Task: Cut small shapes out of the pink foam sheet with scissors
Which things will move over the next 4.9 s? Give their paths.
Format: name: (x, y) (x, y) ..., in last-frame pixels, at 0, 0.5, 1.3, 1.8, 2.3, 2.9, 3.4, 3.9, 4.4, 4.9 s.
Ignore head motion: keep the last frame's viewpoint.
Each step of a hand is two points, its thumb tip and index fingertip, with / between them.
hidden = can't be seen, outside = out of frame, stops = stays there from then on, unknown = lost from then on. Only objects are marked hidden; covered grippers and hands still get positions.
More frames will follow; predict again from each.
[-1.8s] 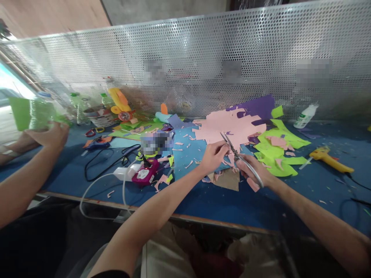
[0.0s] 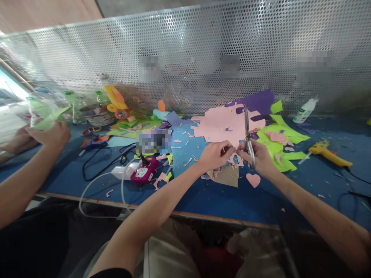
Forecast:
silver metal scissors: (249, 140) (249, 141) (236, 151) (236, 151) (255, 138) (250, 142) (238, 151) stops
small pink foam piece: (235, 150) (230, 146) (225, 141) (224, 140) (235, 149) (235, 148) (224, 139) stops
left hand: (235, 149)/(231, 154) (232, 145)/(230, 154) (226, 139)/(224, 149) (226, 138)/(224, 149) (233, 151)/(230, 158) (235, 147)/(229, 156) (224, 136)/(225, 146) (225, 137)/(226, 147) stops
right hand: (237, 152)/(242, 150) (240, 152)/(242, 152) (237, 160)/(238, 166) (231, 159)/(242, 165) (240, 149)/(244, 149) (240, 150)/(244, 152) (234, 158)/(239, 161) (235, 158)/(236, 162) (234, 159)/(240, 163) (236, 158)/(242, 162)

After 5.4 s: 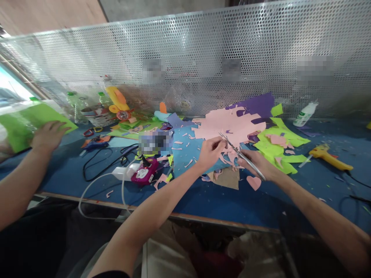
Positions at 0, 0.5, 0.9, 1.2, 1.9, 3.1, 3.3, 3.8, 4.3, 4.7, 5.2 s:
silver metal scissors: (239, 154) (240, 153) (241, 151) (241, 151) (240, 154) (238, 153) (238, 153) (259, 137) (256, 140) stops
small pink foam piece: (224, 139) (223, 138) (226, 139) (226, 139) (224, 137) (225, 140) (224, 140) (234, 149) (236, 149) (237, 150) (238, 151)
left hand: (227, 142)/(225, 151) (224, 140)/(217, 150) (226, 141)/(223, 150) (226, 141)/(225, 149) (226, 139)/(224, 147) (227, 140)/(226, 149) (226, 139)/(224, 148) (232, 151)/(228, 158) (232, 152)/(232, 152) (236, 151)/(233, 152) (238, 153)/(236, 154)
right hand: (236, 160)/(244, 164) (237, 160)/(241, 162) (235, 157)/(246, 162) (235, 155)/(246, 161) (236, 159)/(240, 164) (235, 159)/(240, 165) (234, 159)/(241, 163) (242, 148)/(247, 150) (242, 150)/(248, 149) stops

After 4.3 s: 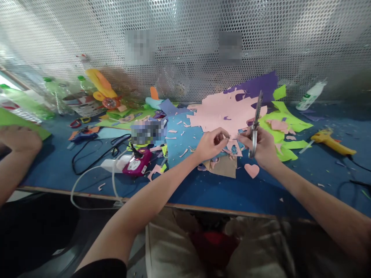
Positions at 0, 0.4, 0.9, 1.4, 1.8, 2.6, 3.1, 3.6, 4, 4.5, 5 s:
silver metal scissors: (255, 127) (255, 127) (255, 127) (256, 126) (255, 130) (263, 124) (258, 127) stops
small pink foam piece: (233, 137) (234, 138) (235, 139) (235, 141) (236, 141) (223, 133) (234, 135) (234, 137) (233, 136) (235, 137) (231, 138)
left hand: (229, 140)/(228, 140) (233, 139)/(230, 140) (235, 141)/(233, 142) (238, 144)/(234, 145) (236, 144)/(234, 145) (225, 127)/(224, 135) (232, 135)/(230, 138) (231, 135)/(229, 139) (232, 137)/(229, 140) (232, 136)/(230, 138) (230, 134)/(227, 137)

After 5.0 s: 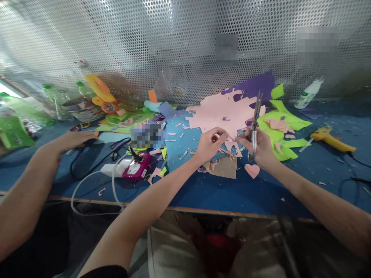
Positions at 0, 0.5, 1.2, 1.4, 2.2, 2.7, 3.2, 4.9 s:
silver metal scissors: (254, 127) (256, 126) (238, 140) (236, 141) (235, 141) (239, 138) (240, 137) hidden
small pink foam piece: (231, 138) (235, 137) (222, 128) (222, 130) (226, 134) (226, 133) (222, 131) (222, 131)
left hand: (229, 135)/(227, 138) (234, 140)/(231, 139) (222, 126)/(221, 133) (225, 128)/(225, 134) (226, 130)/(226, 136) (226, 129)/(222, 132) (222, 126)/(219, 129) (223, 131)/(220, 145)
right hand: (237, 140)/(245, 137) (237, 139)/(246, 137) (233, 148)/(238, 149) (232, 148)/(238, 151) (234, 148)/(236, 155) (232, 144)/(244, 150) (233, 144)/(239, 145) unknown

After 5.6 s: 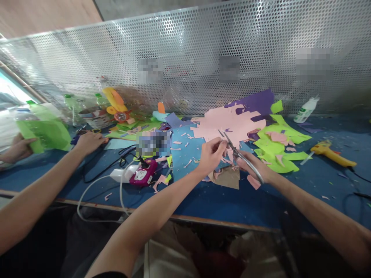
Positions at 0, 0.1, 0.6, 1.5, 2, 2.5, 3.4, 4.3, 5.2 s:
silver metal scissors: (237, 154) (238, 153) (237, 154) (236, 153) (237, 152) (237, 154) hidden (238, 153) (250, 144)

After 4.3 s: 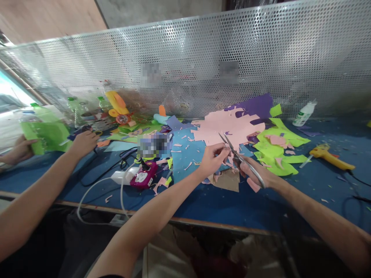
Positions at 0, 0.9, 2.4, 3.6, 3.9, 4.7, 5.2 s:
silver metal scissors: (238, 156) (250, 147) (250, 148) (240, 155) stops
small pink foam piece: (228, 148) (230, 149) (236, 153) (226, 144) stops
left hand: (230, 148)/(228, 159) (232, 148)/(226, 159) (237, 155)/(231, 161) (229, 145)/(228, 154) (230, 146)/(229, 155) (230, 145)/(229, 154) (227, 143)/(225, 150)
right hand: (239, 165)/(235, 168) (243, 153)/(241, 157) (238, 156)/(243, 154) (236, 163)/(238, 165) stops

